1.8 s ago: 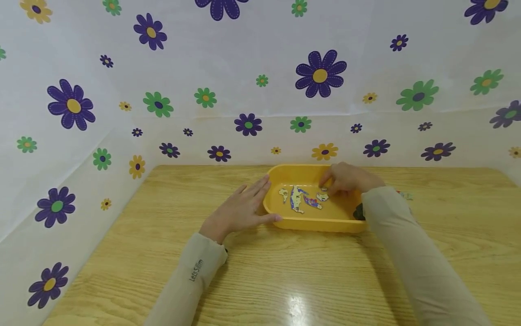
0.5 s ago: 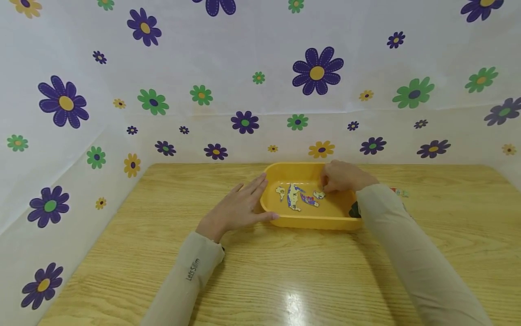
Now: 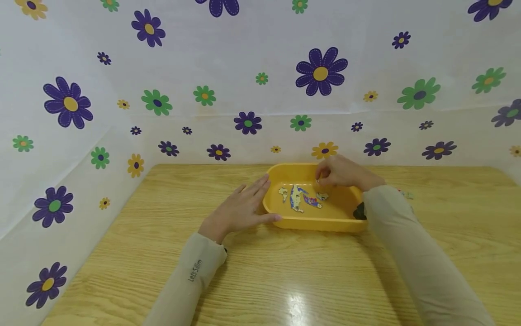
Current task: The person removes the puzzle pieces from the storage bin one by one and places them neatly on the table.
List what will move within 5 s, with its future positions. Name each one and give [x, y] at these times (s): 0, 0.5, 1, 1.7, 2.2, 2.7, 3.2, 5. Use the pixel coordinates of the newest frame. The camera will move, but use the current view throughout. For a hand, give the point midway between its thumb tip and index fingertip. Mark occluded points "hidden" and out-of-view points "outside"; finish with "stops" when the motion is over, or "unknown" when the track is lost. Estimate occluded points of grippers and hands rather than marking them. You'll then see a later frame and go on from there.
tiny cream puzzle piece: [317, 183] [319, 175] [322, 171] [339, 165] [353, 166] [366, 169] [377, 171] [421, 197]
right hand: [317, 182] [320, 175] [321, 171] [336, 167] [349, 168] [361, 171] [373, 173] [418, 185]

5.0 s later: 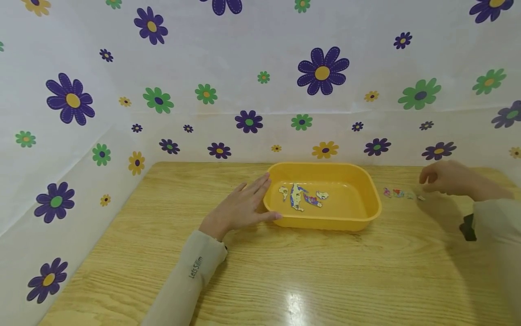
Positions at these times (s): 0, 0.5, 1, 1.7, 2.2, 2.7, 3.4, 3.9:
right hand: [418, 185] [398, 171] [369, 164] [338, 166] [325, 168] [320, 172] [320, 193] [320, 195]

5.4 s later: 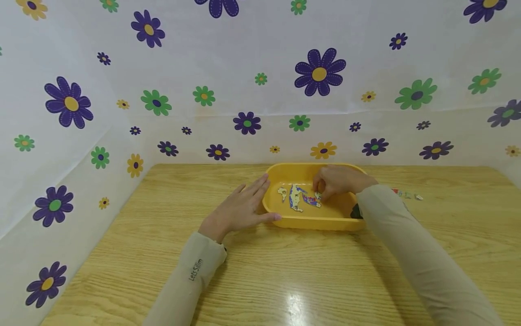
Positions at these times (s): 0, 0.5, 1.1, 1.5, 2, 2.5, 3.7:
cream unicorn head puzzle piece: [318, 195] [317, 194] [314, 182] [317, 174] [331, 170] [350, 168] [397, 174]
right hand: [317, 196] [317, 195] [313, 183] [316, 175] [329, 171] [347, 170] [392, 175]

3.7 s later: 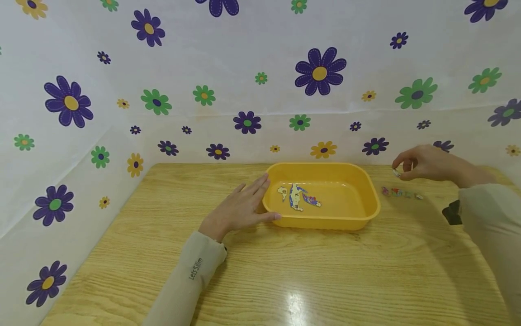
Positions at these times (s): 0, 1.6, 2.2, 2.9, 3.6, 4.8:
cream unicorn head puzzle piece: [397, 173] [433, 198] stops
right hand: [393, 175] [426, 184] [400, 167] [363, 164] [333, 169] [311, 197]

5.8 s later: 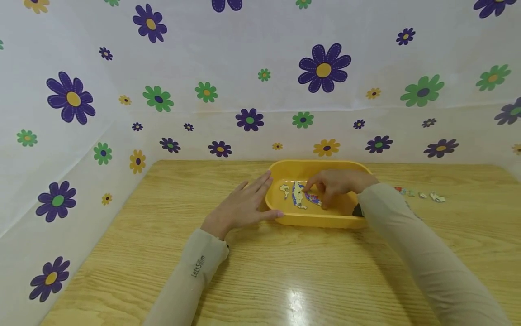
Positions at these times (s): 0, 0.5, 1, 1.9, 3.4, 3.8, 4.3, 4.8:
purple and pink puzzle piece: [313, 197] [312, 197] [312, 194] [327, 176] [372, 169] [386, 174] [404, 179] [420, 182]
right hand: [312, 199] [312, 200] [312, 197] [324, 177] [367, 171] [381, 174] [399, 180] [415, 184]

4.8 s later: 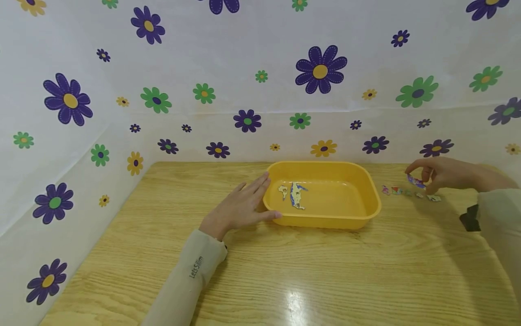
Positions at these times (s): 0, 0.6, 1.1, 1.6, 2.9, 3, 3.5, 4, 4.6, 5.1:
purple and pink puzzle piece: [416, 182] [435, 187] [443, 192] stops
right hand: [411, 183] [433, 187] [440, 193] [444, 185] [361, 161] [356, 161] [337, 162] [316, 167] [301, 176] [293, 184]

